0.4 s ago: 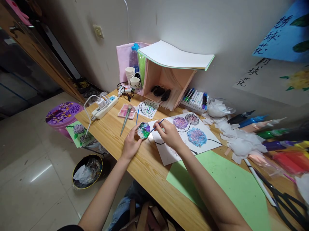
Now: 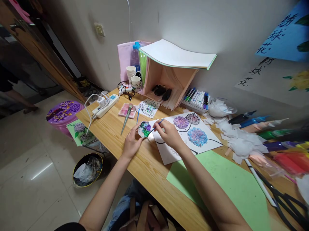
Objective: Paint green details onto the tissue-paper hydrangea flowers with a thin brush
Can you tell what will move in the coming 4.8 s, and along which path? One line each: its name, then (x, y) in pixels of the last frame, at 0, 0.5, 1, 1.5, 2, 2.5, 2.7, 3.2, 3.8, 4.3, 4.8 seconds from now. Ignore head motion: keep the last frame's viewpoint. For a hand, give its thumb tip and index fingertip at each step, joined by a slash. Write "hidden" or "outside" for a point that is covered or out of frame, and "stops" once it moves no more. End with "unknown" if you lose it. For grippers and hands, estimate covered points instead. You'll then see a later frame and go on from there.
thin blue paintbrush: (156, 126) (157, 125) (159, 124) (158, 124) (183, 117) (181, 117) (182, 117) (181, 117) (180, 116) (165, 124) (164, 124)
right hand: (155, 124)/(154, 129) (156, 124)/(154, 129) (157, 122)/(155, 128) (157, 122)/(156, 128) (185, 113)/(181, 118) (182, 115)/(178, 120) (183, 115)/(179, 120) (181, 115)/(178, 120) (182, 112)/(177, 118) (163, 124)/(161, 129) (162, 124)/(159, 129)

